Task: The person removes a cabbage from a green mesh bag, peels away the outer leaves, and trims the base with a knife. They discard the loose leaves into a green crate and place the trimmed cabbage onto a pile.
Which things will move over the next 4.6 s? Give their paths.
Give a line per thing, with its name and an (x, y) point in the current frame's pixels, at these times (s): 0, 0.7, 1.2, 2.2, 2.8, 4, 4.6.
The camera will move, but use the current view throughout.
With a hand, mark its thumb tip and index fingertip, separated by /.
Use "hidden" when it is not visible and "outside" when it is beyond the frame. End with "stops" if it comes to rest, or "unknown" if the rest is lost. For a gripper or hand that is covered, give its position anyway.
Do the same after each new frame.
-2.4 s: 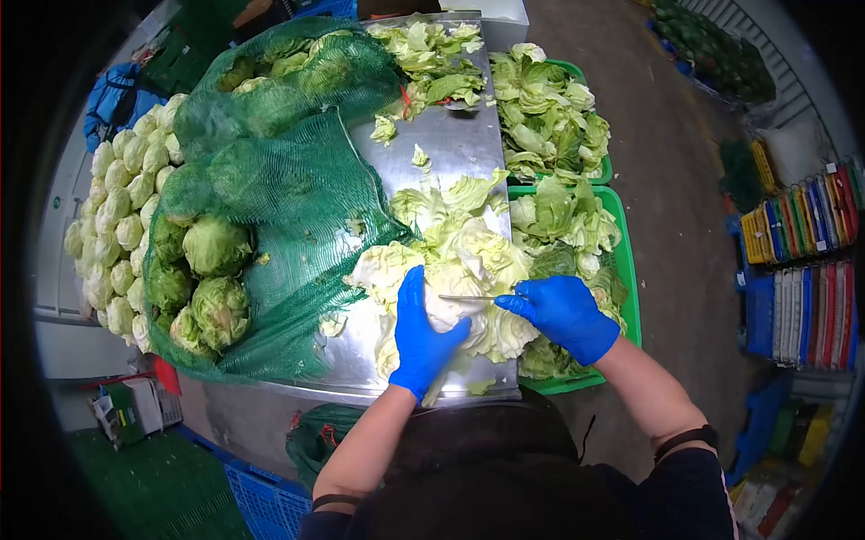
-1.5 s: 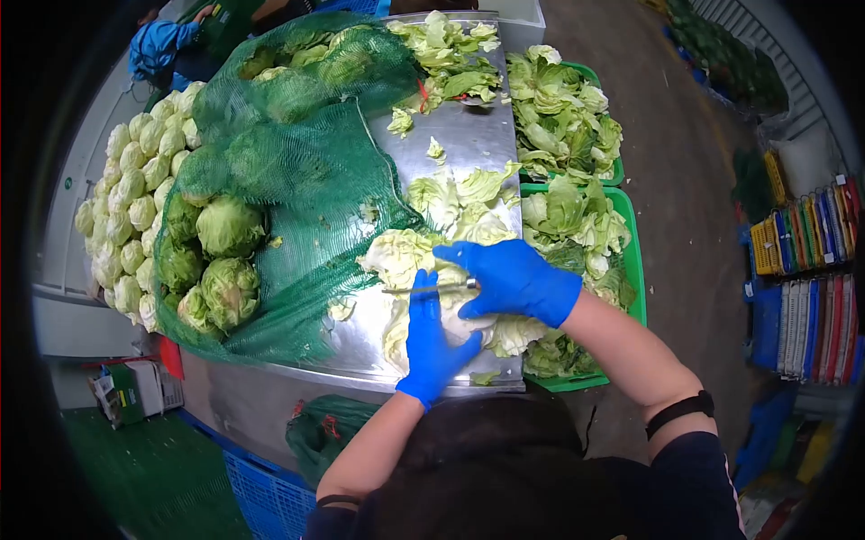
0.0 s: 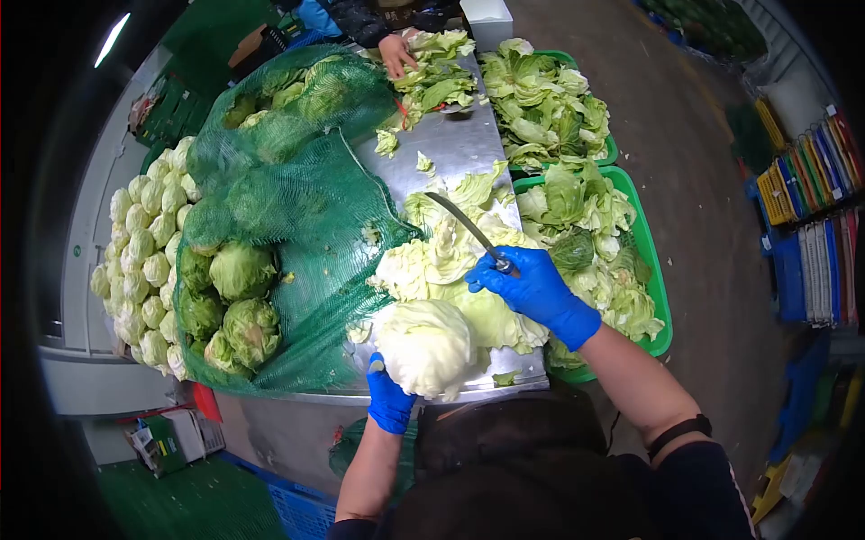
curved knife: (473, 231) (542, 252) (504, 248) (396, 291) hidden hidden hidden
pale white cabbage: (426, 347) (428, 347) (408, 340) (358, 354) (259, 394) (173, 313) hidden
heap of pale cabbage leaves: (457, 267) (457, 267) (457, 267) (457, 267) (457, 267) (457, 267) (473, 277)
left hand: (380, 351)/(405, 325) (441, 351)/(422, 322) (435, 343)/(415, 308) (333, 403)/(339, 287) (238, 409)/(272, 348) (160, 303)/(156, 302) (441, 361)/(441, 288)
right hand: (473, 283)/(472, 274) (529, 263)/(539, 251) (498, 301)/(501, 301) (400, 344)/(402, 291) (382, 329)/(387, 335) (361, 323)/(373, 318) (491, 291)/(550, 253)

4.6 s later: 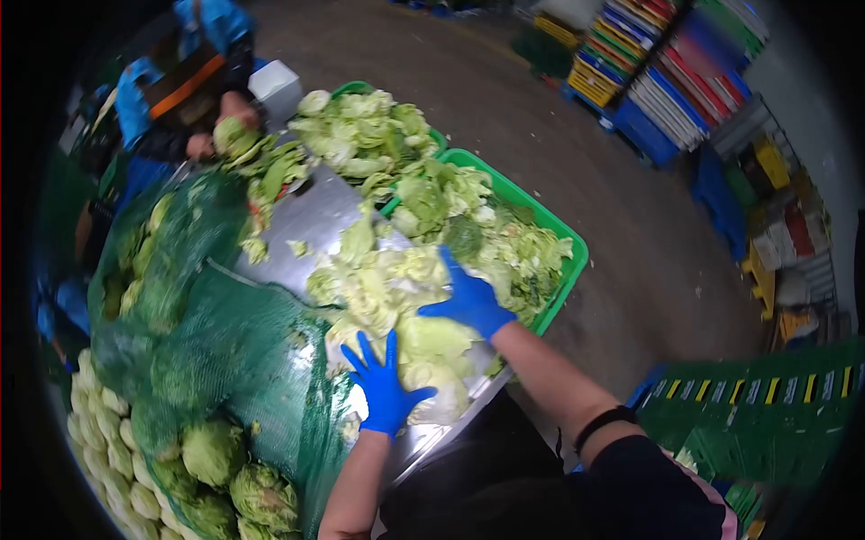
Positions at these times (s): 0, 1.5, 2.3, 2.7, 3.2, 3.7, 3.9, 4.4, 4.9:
curved knife: hidden (264, 445) (412, 322) (429, 356) (461, 325) (488, 299) (497, 290) (461, 295) (414, 301)
large green cabbage: (265, 497) (265, 487) (373, 379) (377, 371) (378, 367) (402, 373) (397, 401) (419, 388) (417, 386)
heap of pale cabbage leaves: (406, 310) (513, 259) (513, 259) (513, 259) (513, 259) (513, 259) (513, 259) (513, 259) hidden
dark green outer cabbage leaves: hidden hidden hidden hidden hidden (382, 381) (438, 284) (541, 262) (541, 262)
left hand: (436, 393)/(390, 336) (258, 496)/(237, 495) (401, 391)/(375, 375) (389, 362)/(358, 345) (393, 367)/(362, 350) (428, 397)/(395, 377) (403, 426)/(357, 382) (444, 412)/(375, 378) (436, 417)/(387, 361)
right hand: (430, 309)/(453, 247) (298, 473)/(289, 449) (413, 364)/(412, 349) (429, 363)/(435, 357) (418, 359)/(423, 350) (464, 356)/(446, 323) (490, 303)/(489, 282) (430, 386)/(413, 352) (431, 329)/(423, 299)

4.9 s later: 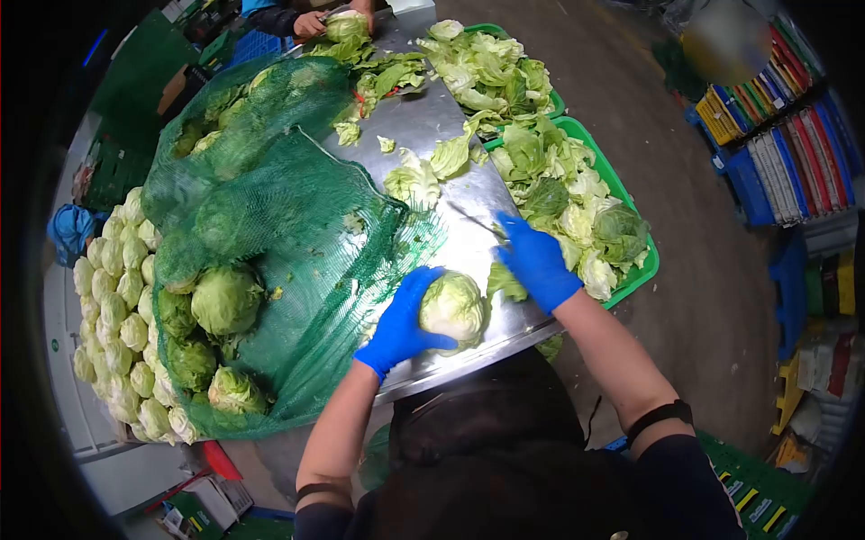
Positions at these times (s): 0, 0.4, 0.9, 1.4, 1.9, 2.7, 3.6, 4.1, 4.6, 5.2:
curved knife: (484, 225) hidden hidden hidden hidden hidden (473, 236) (474, 202) (468, 208) (460, 215)
large green cabbage: (450, 309) (448, 274) (462, 294) (460, 284) (459, 281) (465, 266) (460, 252) (461, 257) (454, 267) (461, 281)
left hand: (455, 344)/(434, 269) (467, 306)/(404, 261) (473, 327)/(430, 262) (487, 310)/(422, 259) (465, 320)/(424, 252) (488, 293)/(425, 243) (486, 279)/(423, 231) (473, 285)/(427, 234) (466, 298)/(421, 242) (475, 310)/(444, 246)
right hand: (489, 258)/(492, 228) (496, 256)/(502, 257) (476, 245)/(482, 234) (458, 254)/(455, 234) (468, 263)/(472, 230) (475, 235)/(481, 226) (480, 258)/(495, 220) (479, 215)/(495, 216) (452, 260)/(460, 229) (463, 250)/(467, 247)

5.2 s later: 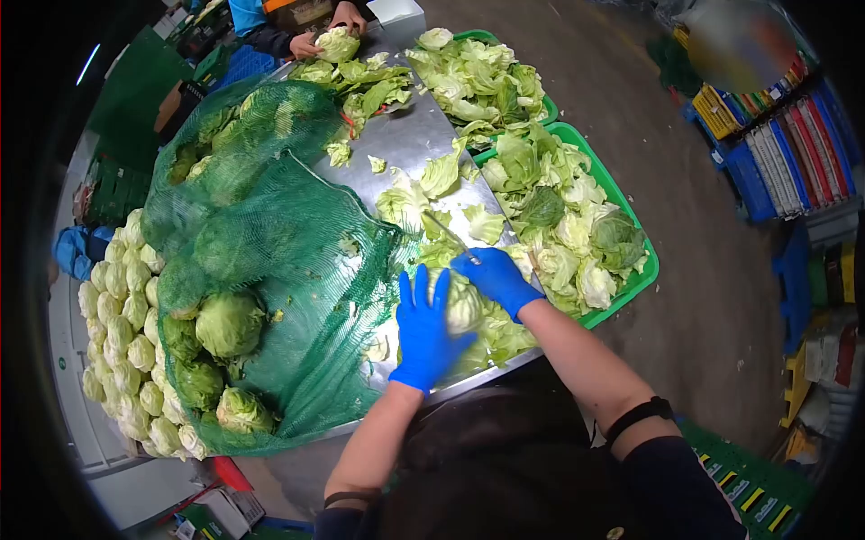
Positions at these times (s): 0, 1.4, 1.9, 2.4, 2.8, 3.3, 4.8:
curved knife: (451, 236) (508, 231) (452, 253) (458, 267) (477, 232) (357, 282) (432, 290)
large green cabbage: (453, 305) (411, 317) (389, 301) (354, 331) (312, 355) (264, 381) (428, 296)
loose green cabbage leaves: (492, 340) (492, 340) (492, 340) (448, 301) (504, 204) (501, 224) (501, 224)
left hand: (468, 332)/(434, 272) (358, 312)/(395, 293) (337, 345)/(359, 289) (403, 354)/(343, 321) (350, 360)/(328, 330) (230, 393)/(242, 351) (460, 320)/(403, 274)
right hand: (455, 272)/(459, 267) (490, 241)/(489, 224) (440, 312)/(430, 273) (458, 293)/(447, 297) (461, 244)/(459, 233) (363, 316)/(361, 306) (450, 308)/(456, 273)

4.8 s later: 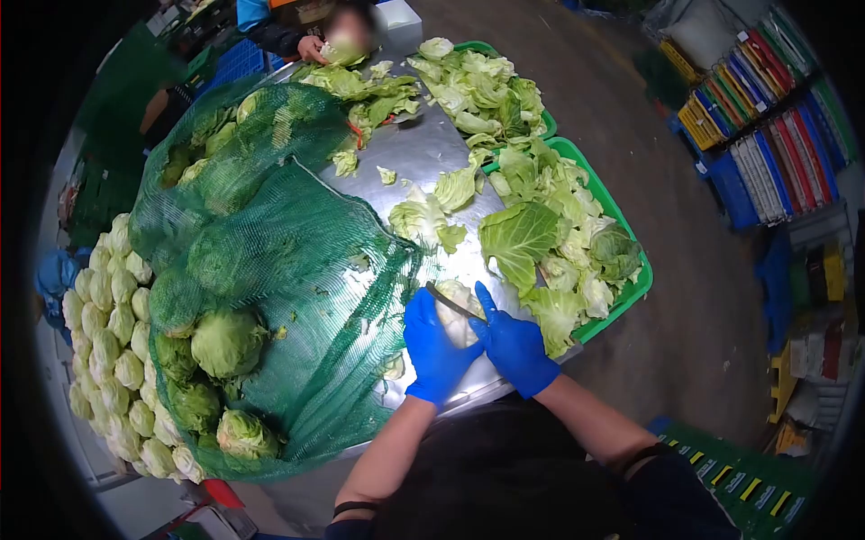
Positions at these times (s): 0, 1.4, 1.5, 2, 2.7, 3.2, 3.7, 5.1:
curved knife: (457, 306) (482, 243) (502, 245) (478, 300) (494, 316) (557, 205) (448, 278) (435, 290)
large green cabbage: (453, 313) (441, 346) (429, 348) (416, 336) (416, 347) (402, 350) (383, 383) hidden
left hand: (485, 336)/(428, 291) (464, 367)/(405, 321) (442, 365)/(392, 323) (390, 343)/(395, 317) (375, 354)/(393, 322) (395, 363)/(391, 323) (325, 385)/(356, 348) (175, 376)/(181, 377)
right hand: (475, 325)/(481, 289) (480, 278)/(485, 288) (505, 274)/(507, 282) (461, 335)/(452, 305) (473, 345)/(454, 310) (534, 263)/(534, 240) (438, 292)/(442, 291) (426, 331)/(424, 326)

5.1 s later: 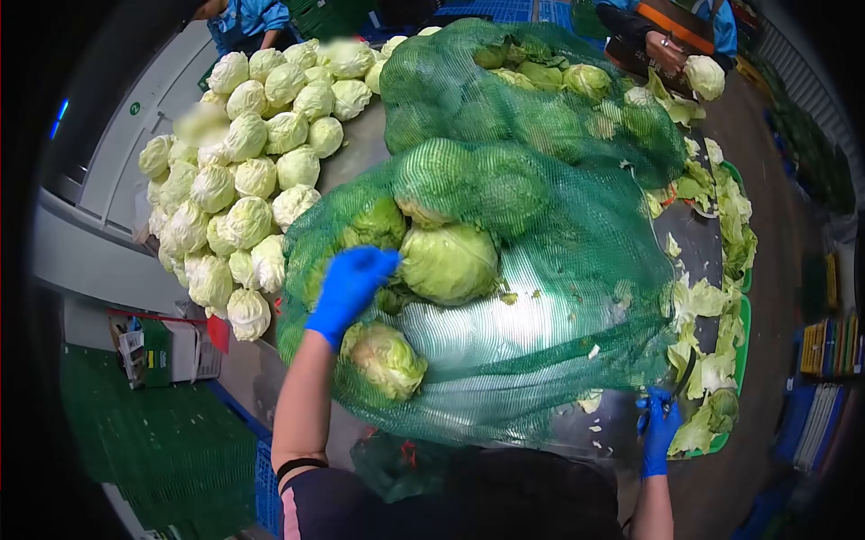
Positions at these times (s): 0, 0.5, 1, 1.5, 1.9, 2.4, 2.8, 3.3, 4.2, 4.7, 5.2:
curved knife: (684, 374) (456, 367) (569, 362) (696, 431) (692, 430) (684, 407) (685, 404) (686, 399) (701, 372) hidden hidden
green cabbage with brownish stem: (383, 359) (379, 361) (522, 386) (678, 404) (684, 400) (685, 393) (683, 399) (650, 416) (662, 398) (660, 409) (665, 395)
left hand: (380, 257)/(377, 260) (353, 349)/(340, 339) (533, 444)/(499, 393) (677, 432)/(693, 386) (685, 424)/(700, 377) (689, 418)/(702, 372) (684, 427)/(699, 384) (658, 428)/(643, 382) (668, 421)/(660, 365) (659, 426)/(666, 364) (671, 425)/(663, 362)
right hand: (654, 396)/(652, 391) (468, 402)/(468, 372) (550, 415)/(551, 382) (688, 430)/(696, 424) (689, 436)/(691, 431) (681, 421)/(686, 409) (675, 419)/(678, 405) (681, 411)/(681, 406) (694, 381)/(690, 379) (683, 413)/(699, 375) (695, 403)/(716, 381)

